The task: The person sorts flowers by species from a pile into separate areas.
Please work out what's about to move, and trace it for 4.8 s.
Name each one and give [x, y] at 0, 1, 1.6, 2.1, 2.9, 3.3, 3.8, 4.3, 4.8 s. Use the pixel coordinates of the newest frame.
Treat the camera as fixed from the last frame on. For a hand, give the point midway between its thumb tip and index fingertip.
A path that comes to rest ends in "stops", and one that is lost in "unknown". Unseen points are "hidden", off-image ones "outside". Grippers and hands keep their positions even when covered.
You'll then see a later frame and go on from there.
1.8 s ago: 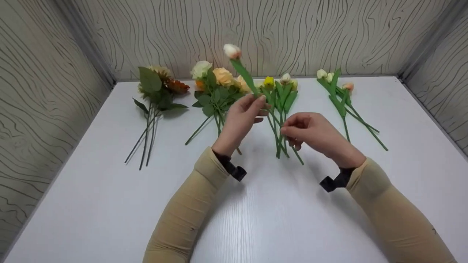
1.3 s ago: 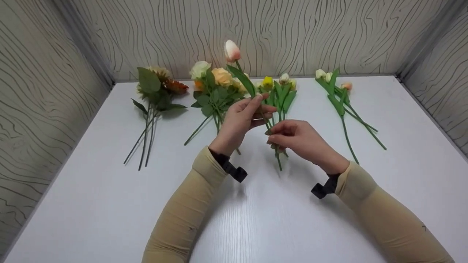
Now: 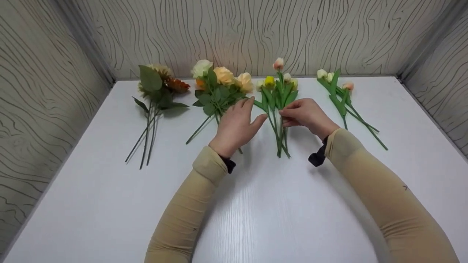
pale peach tulip: [344, 117] [344, 117] [346, 122] [348, 101] [310, 90] [312, 92] [304, 108] [301, 114] [301, 110]
left hand: [265, 113] [300, 136] [327, 159] [316, 142] [301, 138] [297, 132] [287, 117] [290, 120] [294, 128]
right hand: [285, 119] [336, 113] [351, 132] [347, 111] [306, 103] [308, 102] [306, 113] [302, 120] [322, 114]

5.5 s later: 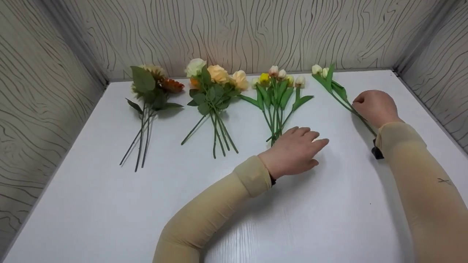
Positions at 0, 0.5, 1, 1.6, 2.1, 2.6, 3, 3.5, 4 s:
white tulip: [341, 102] [341, 103] [327, 84] [261, 99] [270, 102] [279, 107] [296, 100] [291, 105] [292, 107]
left hand: [327, 158] [325, 162] [302, 130] [264, 97] [274, 105] [280, 106] [290, 127] [292, 133] [294, 134]
right hand: [360, 112] [360, 118] [338, 103] [287, 128] [279, 130] [284, 128] [298, 114] [296, 117] [298, 118]

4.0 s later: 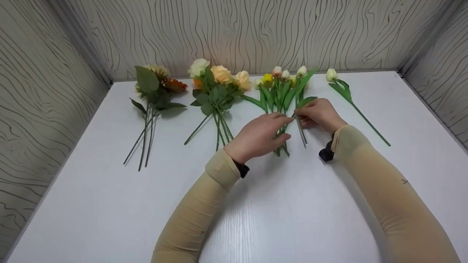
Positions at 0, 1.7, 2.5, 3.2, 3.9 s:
white tulip: [356, 107] [369, 111] [264, 101] [269, 109] [297, 107]
left hand: [297, 135] [331, 159] [265, 98] [275, 106] [275, 105]
right hand: [301, 119] [375, 126] [276, 130] [274, 131] [301, 114]

